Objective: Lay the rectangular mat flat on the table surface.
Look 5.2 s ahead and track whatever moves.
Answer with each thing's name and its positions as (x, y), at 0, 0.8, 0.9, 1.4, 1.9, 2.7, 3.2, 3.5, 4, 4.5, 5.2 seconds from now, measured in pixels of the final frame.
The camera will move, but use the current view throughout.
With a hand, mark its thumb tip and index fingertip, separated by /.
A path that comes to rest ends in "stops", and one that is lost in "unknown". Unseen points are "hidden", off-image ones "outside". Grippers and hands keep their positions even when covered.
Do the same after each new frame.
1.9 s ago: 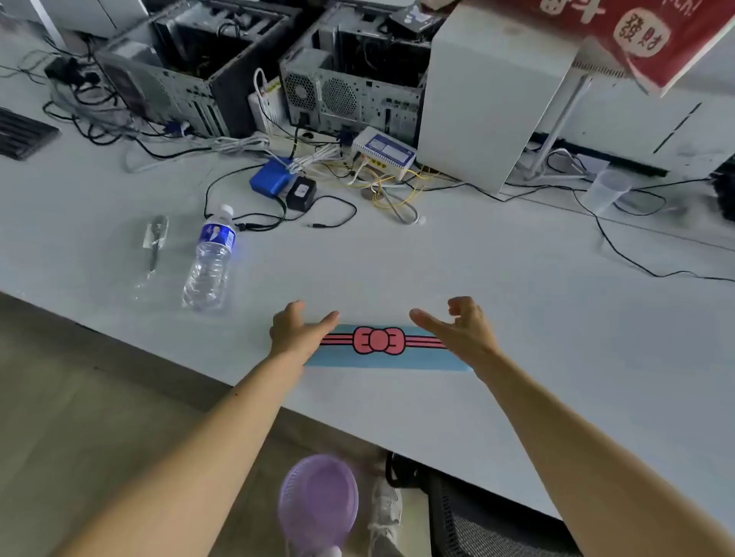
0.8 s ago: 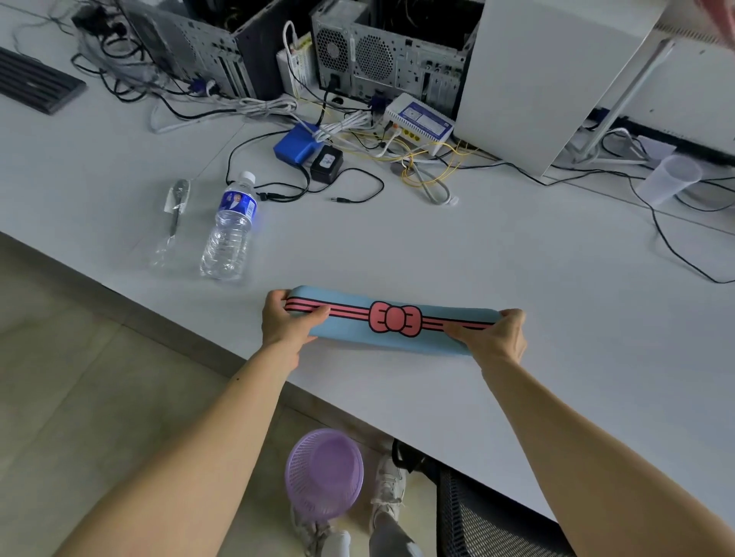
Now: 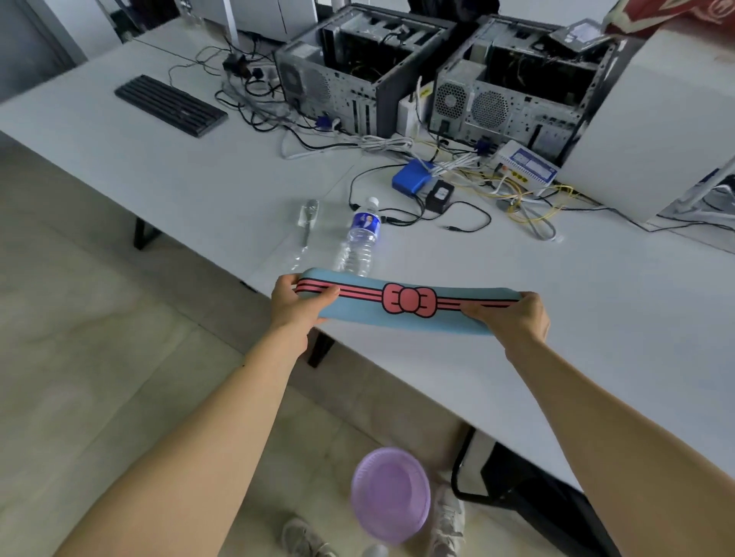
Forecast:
light blue rectangular mat with pink bow: (409, 304) (235, 244) (228, 230) (169, 185) (115, 159) (96, 121) (87, 123) (103, 126) (116, 133) stops
left hand: (339, 288)/(312, 276) (174, 244)/(157, 230) (169, 230)/(150, 216) (112, 180)/(100, 173) (62, 144)/(58, 140) (57, 114)/(54, 114) (54, 114)/(57, 113) (72, 121)/(74, 120) (84, 127)/(84, 124) (80, 133)/(89, 119) (81, 135)/(95, 120)
right hand: (463, 303)/(506, 300) (291, 240)/(340, 234) (281, 225)/(328, 220) (217, 182)/(270, 178) (161, 160)/(210, 162) (130, 120)/(170, 123) (116, 123)/(151, 127) (129, 125)/(162, 127) (140, 135)/(174, 137) (132, 137)/(168, 133) (135, 143)/(168, 137)

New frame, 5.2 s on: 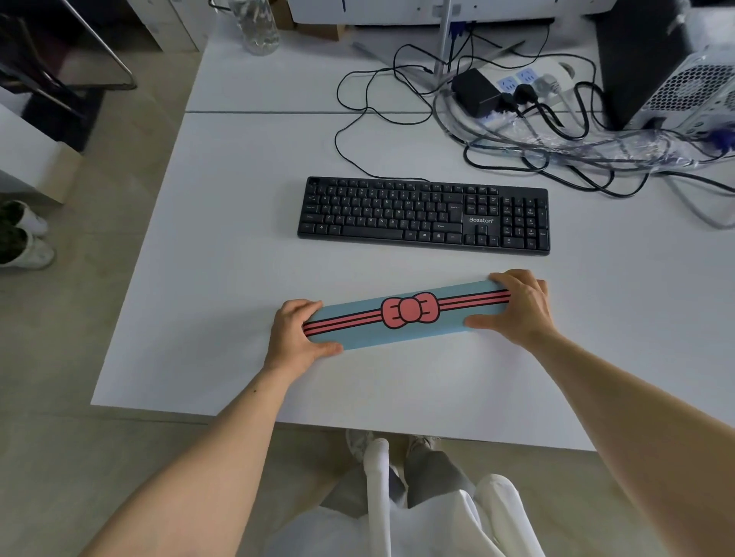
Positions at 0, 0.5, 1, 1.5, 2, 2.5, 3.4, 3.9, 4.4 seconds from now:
left hand: (342, 348)/(318, 303) (340, 333)/(323, 288) (340, 327)/(322, 280) (339, 320)/(323, 275) (338, 317)/(322, 271) (377, 290)/(329, 277) (376, 277)/(322, 267) (327, 279)/(289, 278) (318, 297)/(286, 291)
right hand: (465, 319)/(491, 276) (465, 322)/(496, 282) (465, 324)/(497, 284) (464, 324)/(498, 286) (464, 323)/(499, 286) (434, 290)/(495, 280) (436, 279)/(508, 275) (489, 285)/(535, 286) (513, 318)/(537, 310)

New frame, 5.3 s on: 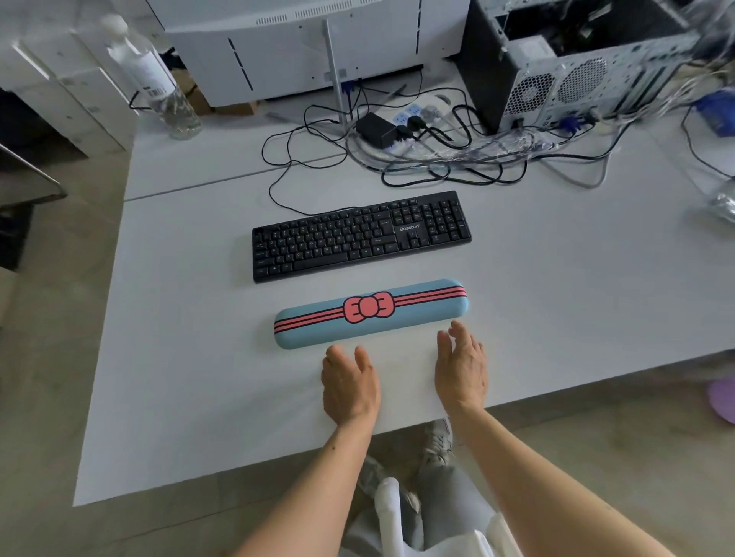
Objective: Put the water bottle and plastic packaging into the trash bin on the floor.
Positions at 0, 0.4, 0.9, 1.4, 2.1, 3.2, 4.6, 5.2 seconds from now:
clear water bottle with blue label: (725, 200) (725, 200) (725, 200) (725, 200) (725, 200) outside outside outside
left hand: (355, 346)/(341, 352) (429, 323)/(420, 326) (557, 311)/(542, 315) (667, 268)/(653, 274) outside outside outside outside
right hand: (447, 330)/(455, 320) (505, 330)/(507, 324) (648, 331)/(642, 323) outside outside outside outside outside

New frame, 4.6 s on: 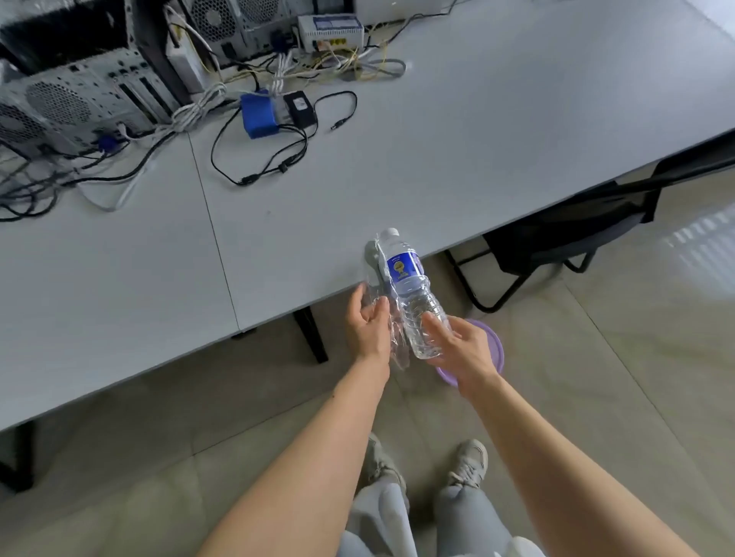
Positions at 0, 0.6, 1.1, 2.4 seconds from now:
clear water bottle with blue label: (412, 293) (530, 359) (517, 370) (491, 371)
clear plastic packaging with spoon: (382, 293) (486, 350) (486, 365) (473, 371)
left hand: (385, 300)/(365, 285) (500, 363)/(472, 348) (496, 371)/(473, 357) (477, 371)/(467, 368)
right hand: (424, 315)/(422, 324) (539, 377)/(533, 384) (522, 382)/(521, 397) (493, 375)/(495, 389)

